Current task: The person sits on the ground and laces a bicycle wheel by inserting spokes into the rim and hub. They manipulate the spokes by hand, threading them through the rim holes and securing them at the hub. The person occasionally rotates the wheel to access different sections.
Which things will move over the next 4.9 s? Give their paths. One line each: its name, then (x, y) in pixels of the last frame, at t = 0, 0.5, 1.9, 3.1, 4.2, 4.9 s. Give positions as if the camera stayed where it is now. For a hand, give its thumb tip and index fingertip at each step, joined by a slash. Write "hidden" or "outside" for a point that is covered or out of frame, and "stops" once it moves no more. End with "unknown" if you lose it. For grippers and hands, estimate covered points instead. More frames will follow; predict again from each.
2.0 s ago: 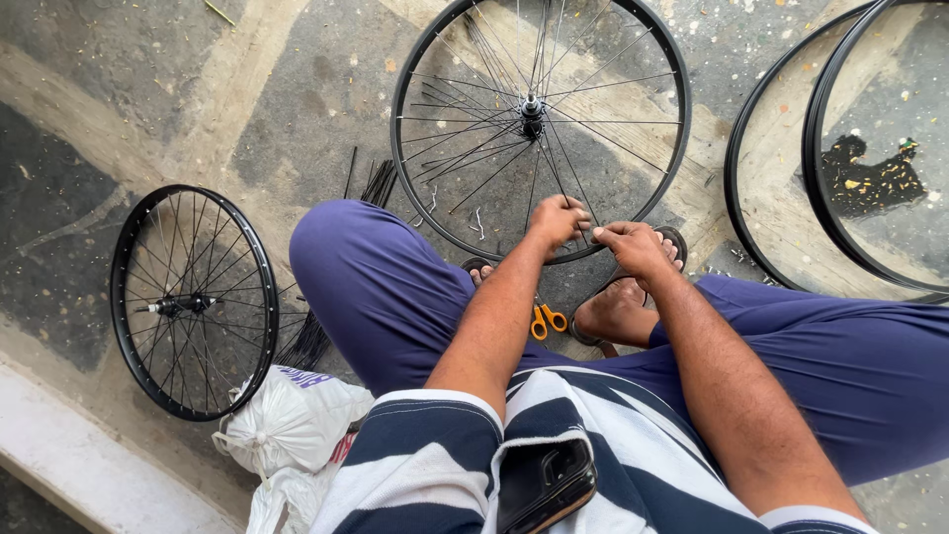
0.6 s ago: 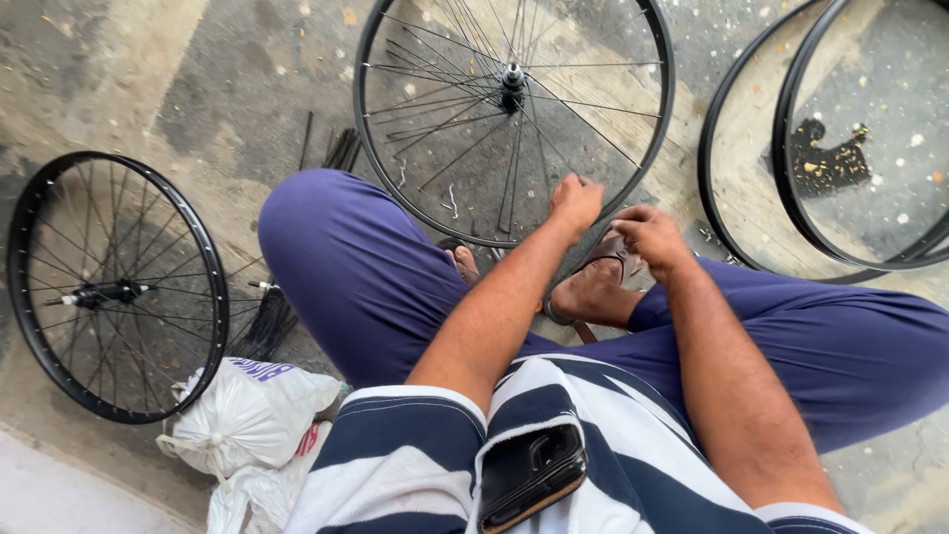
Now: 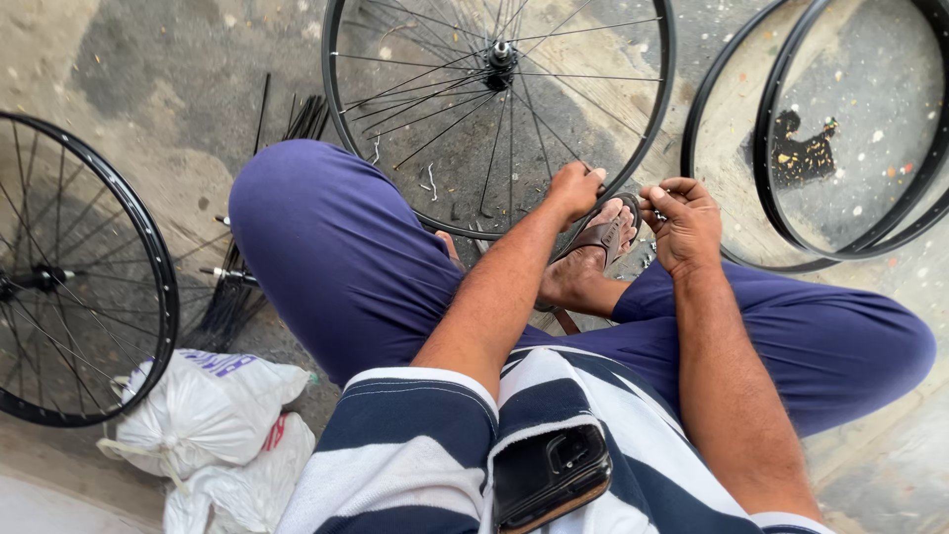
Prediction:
right hand: (656, 189)/(667, 182) (637, 198)/(638, 189) (620, 192)/(633, 182) (634, 188)/(626, 182) (619, 196)/(616, 188) (617, 196)/(614, 188)

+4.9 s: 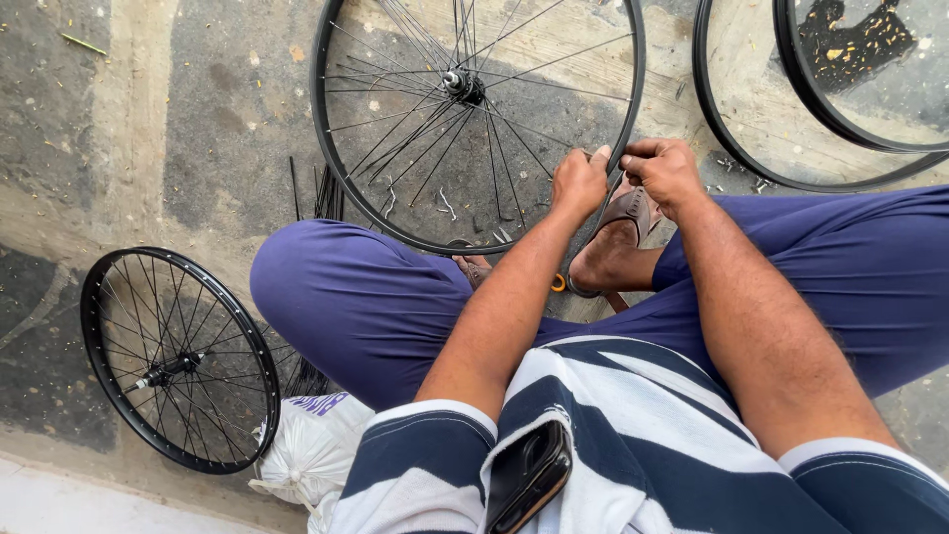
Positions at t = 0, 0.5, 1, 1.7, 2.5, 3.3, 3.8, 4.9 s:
left hand: (605, 146)/(588, 158) (606, 149)/(600, 160) (532, 175)/(501, 146) (586, 146)/(576, 139) (595, 134)/(585, 130) (592, 136)/(586, 133) (592, 139)/(585, 137) (588, 167)/(594, 138)
right hand: (623, 162)/(619, 155) (625, 158)/(623, 150) (621, 150)/(619, 143) (602, 166)/(604, 160) (608, 153)/(624, 137) (602, 158)/(616, 140) (606, 161)/(617, 145) (610, 175)/(609, 165)

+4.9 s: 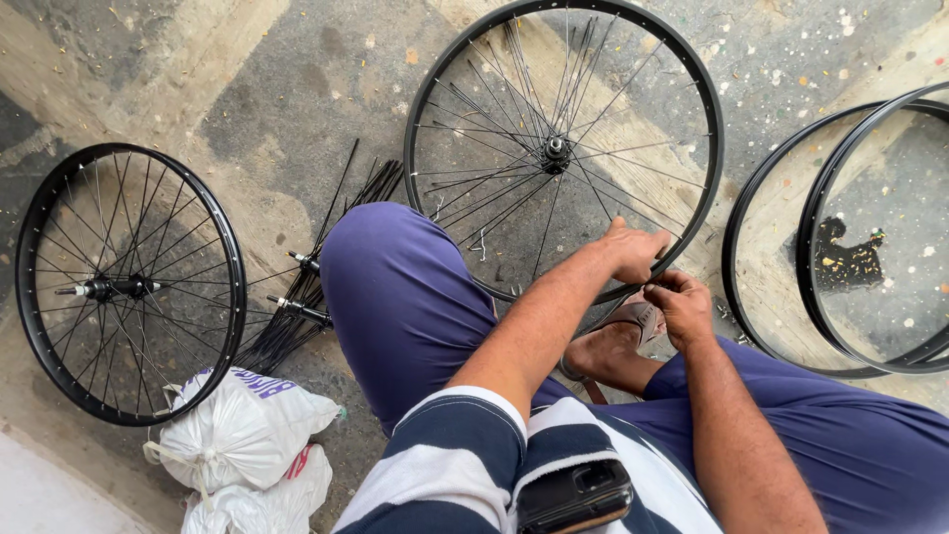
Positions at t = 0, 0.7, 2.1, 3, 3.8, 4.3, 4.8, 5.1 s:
left hand: (643, 276)/(655, 254) (643, 279)/(654, 256) (581, 173)/(580, 168) (547, 192)/(506, 166) (567, 244)/(561, 198) (582, 275)/(567, 263) (630, 258)/(618, 252) (638, 252)/(633, 252)
right hand: (648, 289)/(649, 280) (657, 282)/(661, 279) (645, 265)/(641, 277) (625, 267)/(627, 282) (628, 269)/(628, 282) (637, 275)/(636, 276) (656, 278)/(659, 274) (655, 278)/(655, 271)

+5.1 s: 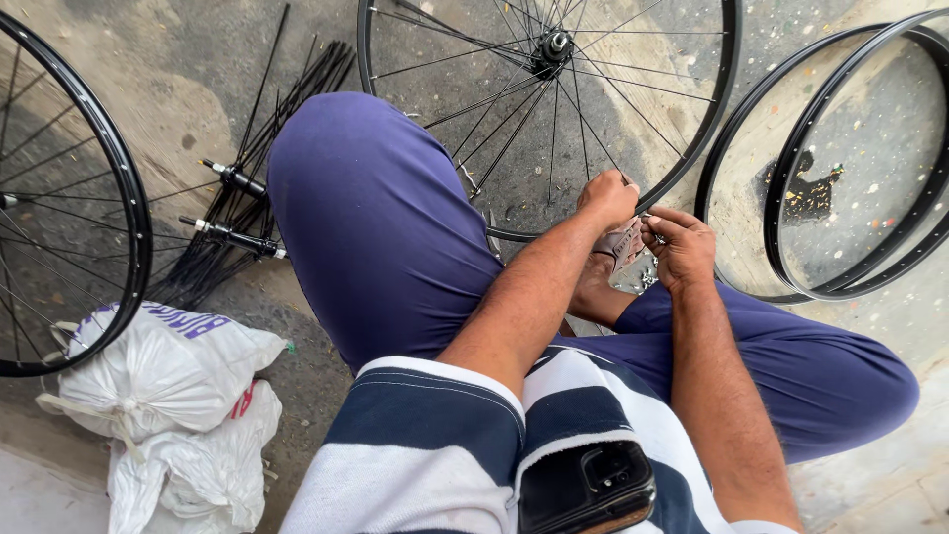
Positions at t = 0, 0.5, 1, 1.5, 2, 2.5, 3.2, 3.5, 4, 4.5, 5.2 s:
left hand: (634, 188)/(626, 186) (643, 190)/(633, 192) (642, 191)/(632, 196) (641, 200)/(636, 196) (640, 201)/(633, 199) (633, 200)/(615, 203) (635, 204)/(620, 200) (633, 202)/(622, 200) (633, 200)/(614, 202) (631, 198)/(607, 200) (628, 200)/(607, 208)
right hand: (654, 218)/(654, 210) (648, 213)/(650, 204) (649, 213)/(653, 204) (644, 211)/(650, 208) (643, 216)/(646, 208) (646, 218)/(642, 210) (644, 215)/(644, 209) (641, 216)/(641, 208) (637, 219)/(635, 212) stops

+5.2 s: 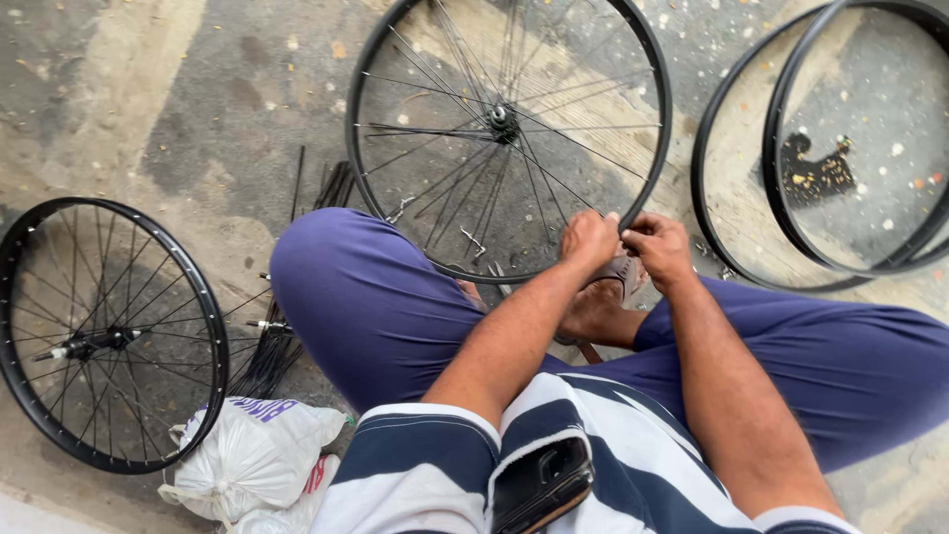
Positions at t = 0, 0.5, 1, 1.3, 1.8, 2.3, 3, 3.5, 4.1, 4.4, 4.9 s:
left hand: (613, 216)/(599, 228) (569, 222)/(558, 214) (599, 204)/(590, 197) (605, 199)/(592, 195) (603, 196)/(592, 194) (604, 194)/(595, 194) (598, 191)/(595, 191) (598, 191)/(594, 192) (594, 195)/(589, 194) stops
right hand: (624, 233)/(624, 229) (633, 218)/(632, 212) (618, 224)/(620, 217) (613, 225)/(616, 220) (611, 223)/(614, 217) (612, 224)/(614, 218) (611, 222)/(614, 217) (611, 225)/(614, 222) (603, 227)/(605, 222) stops

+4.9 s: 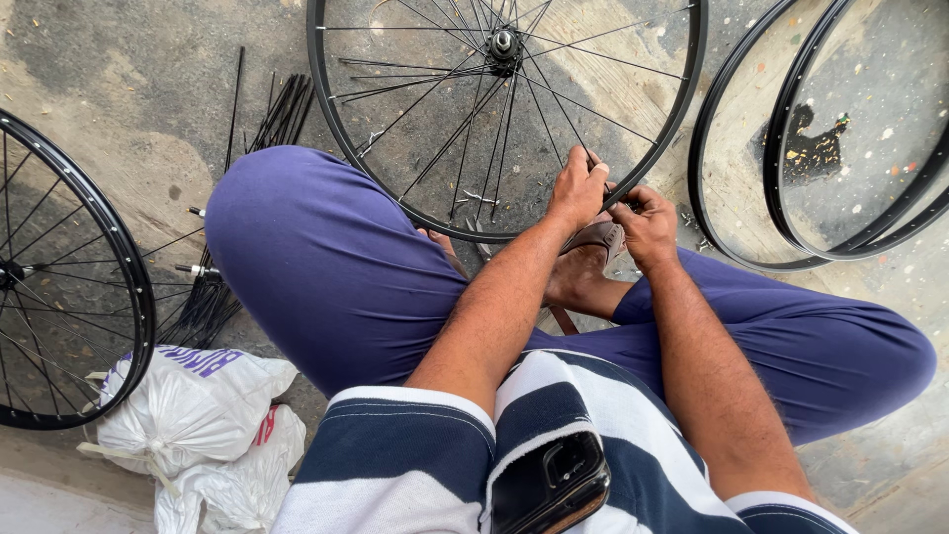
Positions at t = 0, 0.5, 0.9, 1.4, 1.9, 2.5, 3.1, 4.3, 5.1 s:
left hand: (602, 166)/(596, 165) (607, 168)/(597, 161) (598, 192)/(614, 172) (595, 193)/(613, 173) (603, 202)/(610, 179) (598, 206)/(612, 173) (592, 195)/(611, 173) (603, 196)/(610, 172) (601, 198)/(610, 176)
right hand: (608, 203)/(612, 196) (610, 203)/(614, 197) (617, 198)/(610, 195) (621, 193)/(612, 197) (608, 206)/(609, 198) (599, 212)/(604, 203) (616, 198)/(608, 196) (635, 181)/(612, 190) (608, 209)/(606, 194)

